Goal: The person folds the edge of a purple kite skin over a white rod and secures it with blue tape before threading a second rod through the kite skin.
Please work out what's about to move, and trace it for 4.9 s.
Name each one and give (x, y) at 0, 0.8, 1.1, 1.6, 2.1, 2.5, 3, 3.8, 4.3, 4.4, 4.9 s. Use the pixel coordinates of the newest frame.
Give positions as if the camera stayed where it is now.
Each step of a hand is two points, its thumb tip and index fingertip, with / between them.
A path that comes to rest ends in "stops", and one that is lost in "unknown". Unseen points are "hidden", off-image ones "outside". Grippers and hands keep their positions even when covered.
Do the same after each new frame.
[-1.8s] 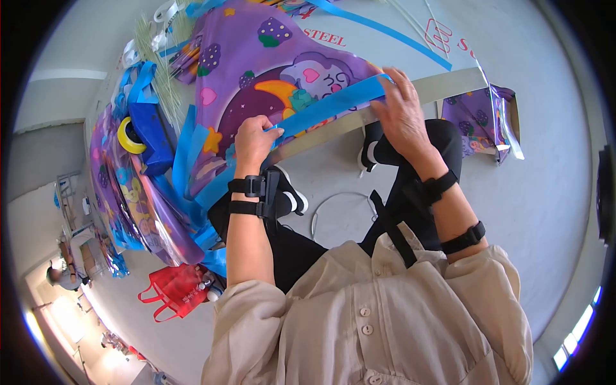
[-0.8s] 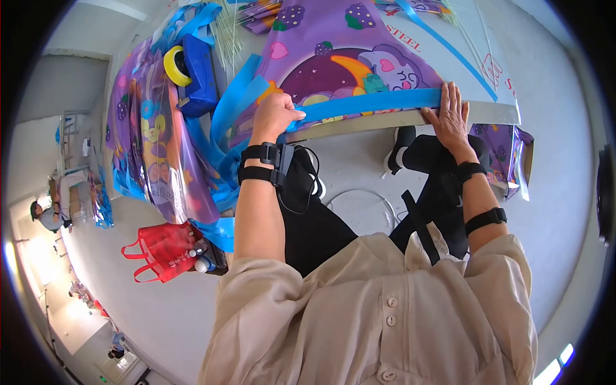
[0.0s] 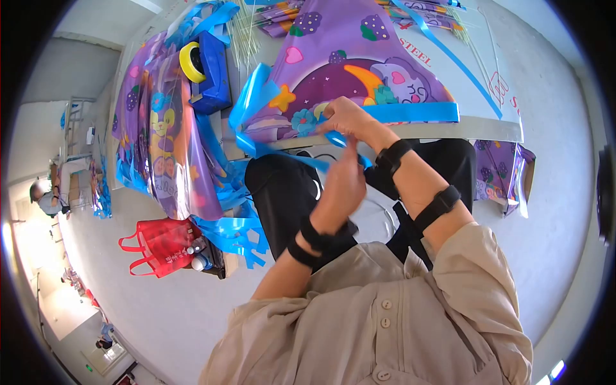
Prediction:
left hand: (363, 172)/(358, 142) (319, 119)/(325, 113) (322, 118)/(321, 116) (321, 116)/(314, 115) (311, 112)/(312, 111) (305, 114)/(309, 111) (314, 122)/(304, 120) (318, 115)/(305, 117) (314, 121)/(300, 125) (313, 117)/(301, 121) (309, 111)/(305, 110)
right hand: (316, 127)/(323, 122) (325, 121)/(328, 120) (329, 118)/(330, 118) (437, 118)/(432, 117) (460, 109)/(458, 107) (454, 114)/(442, 98) (459, 113)/(446, 100) (460, 114)/(450, 107) (459, 110)/(452, 106) stops

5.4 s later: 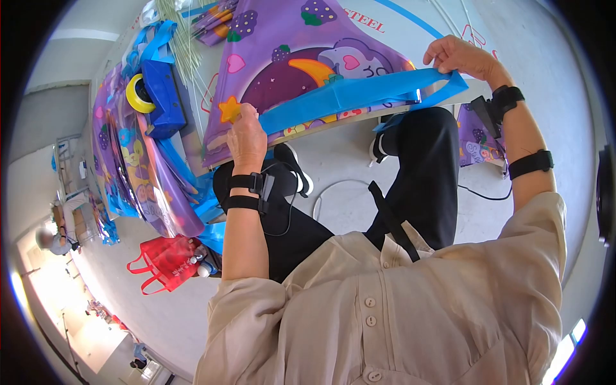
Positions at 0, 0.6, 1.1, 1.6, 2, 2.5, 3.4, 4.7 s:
long blue plastic ribbon: (342, 96) (337, 102) (320, 115) (321, 107) (323, 109) (326, 109) (338, 110) (359, 93)
left hand: (254, 115)/(252, 114) (252, 115)/(249, 114) (249, 113)/(247, 115) (248, 115)/(246, 116) (248, 121)/(244, 117) (248, 125)/(244, 119) (428, 100)/(436, 67) (340, 95)/(356, 60)
right hand: (444, 72)/(431, 67) (381, 82)/(364, 63) (335, 128)/(338, 108) (338, 96)/(341, 91) (358, 93)/(359, 74) (314, 151)/(309, 108) (387, 109)/(380, 86) (369, 135)/(369, 100)

